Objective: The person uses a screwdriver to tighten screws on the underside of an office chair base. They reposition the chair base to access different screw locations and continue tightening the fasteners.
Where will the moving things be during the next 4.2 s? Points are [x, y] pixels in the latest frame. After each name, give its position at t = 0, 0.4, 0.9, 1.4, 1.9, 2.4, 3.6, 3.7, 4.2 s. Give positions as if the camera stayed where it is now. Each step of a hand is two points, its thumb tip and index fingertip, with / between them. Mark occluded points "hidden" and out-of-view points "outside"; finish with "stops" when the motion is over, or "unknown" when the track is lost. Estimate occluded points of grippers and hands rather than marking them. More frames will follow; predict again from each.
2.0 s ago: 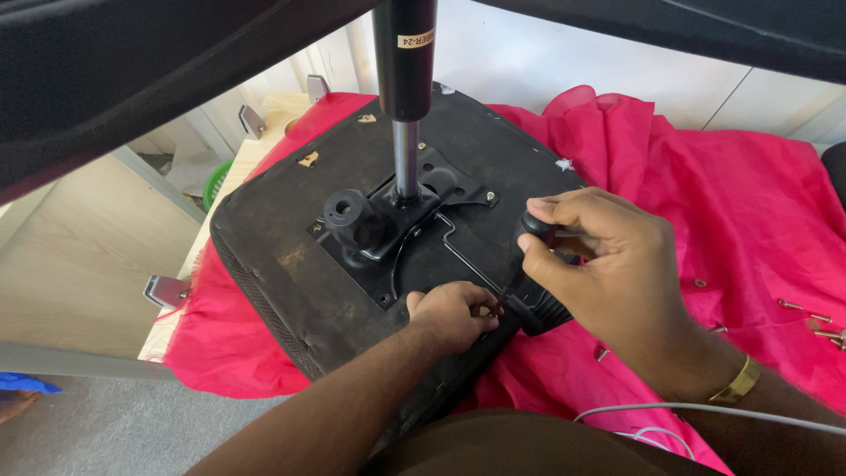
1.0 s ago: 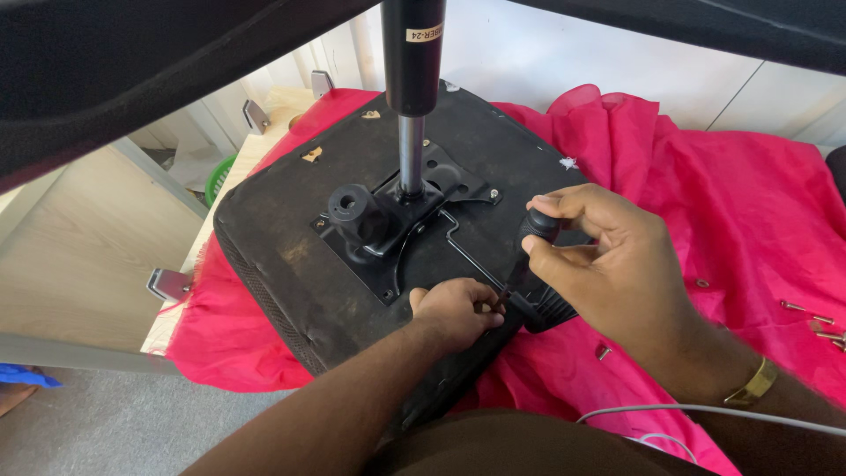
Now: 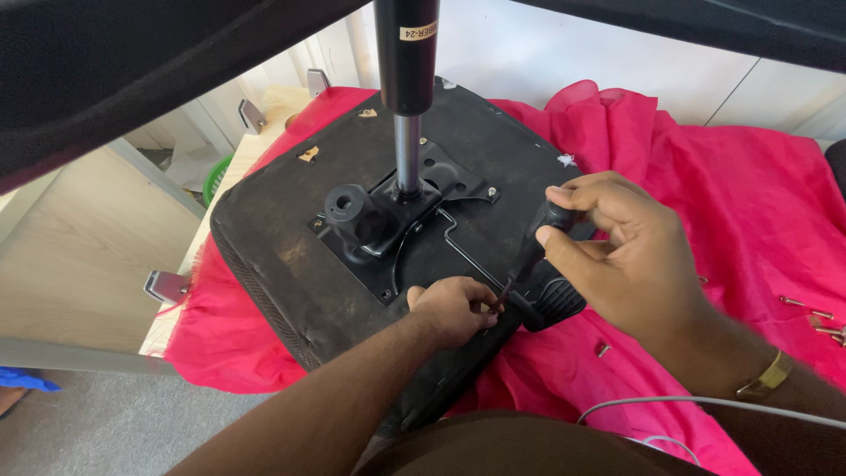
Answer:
right hand: [547, 235]/[549, 197] [535, 239]/[528, 202] [534, 234]/[529, 204] [529, 239]/[528, 206] [532, 240]/[528, 208] [530, 230]/[536, 193] [531, 230]/[539, 208] [532, 231]/[538, 205] [536, 231]/[532, 203]

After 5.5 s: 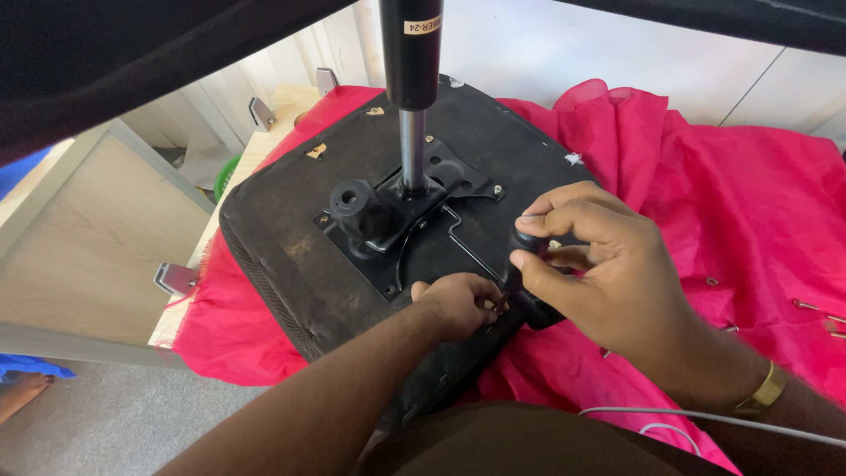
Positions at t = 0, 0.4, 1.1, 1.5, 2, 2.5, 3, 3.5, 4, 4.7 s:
right hand: [523, 260]/[526, 237] [536, 256]/[538, 218] [518, 260]/[526, 220] [520, 250]/[526, 215] [524, 253]/[529, 222] [534, 253]/[538, 224] [530, 254]/[531, 222] [531, 270]/[513, 239] [541, 258]/[562, 207] [545, 252]/[554, 223]

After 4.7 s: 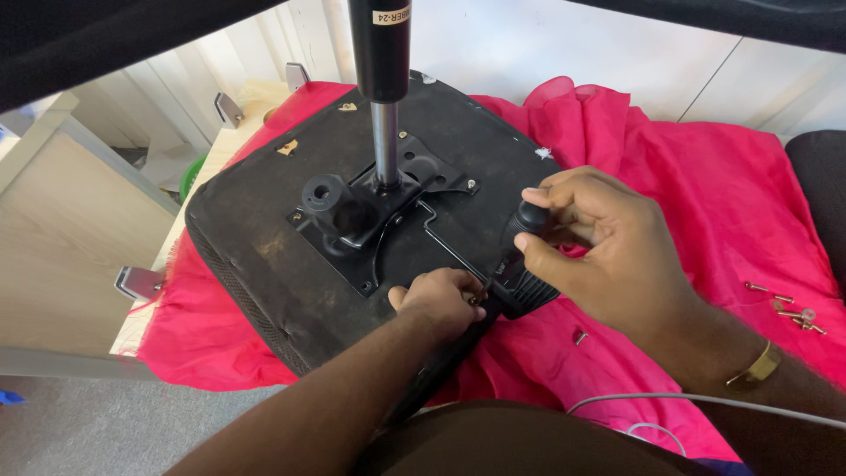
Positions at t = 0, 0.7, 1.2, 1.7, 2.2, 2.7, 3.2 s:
black-handled screwdriver: [510, 251] [500, 265] [527, 258] [544, 313] [566, 336] [600, 355] [603, 322]
left hand: [482, 318]/[479, 298] [491, 313]/[470, 309] [480, 318]/[481, 302] [478, 310]/[474, 307] [473, 292]/[464, 297] [467, 332]/[469, 327] [469, 330]/[467, 325]
right hand: [524, 244]/[531, 214] [509, 261]/[504, 223] [558, 252]/[539, 206] [596, 338]/[616, 312] [602, 387]/[605, 375] [601, 404]/[603, 381] [597, 381]/[588, 365]

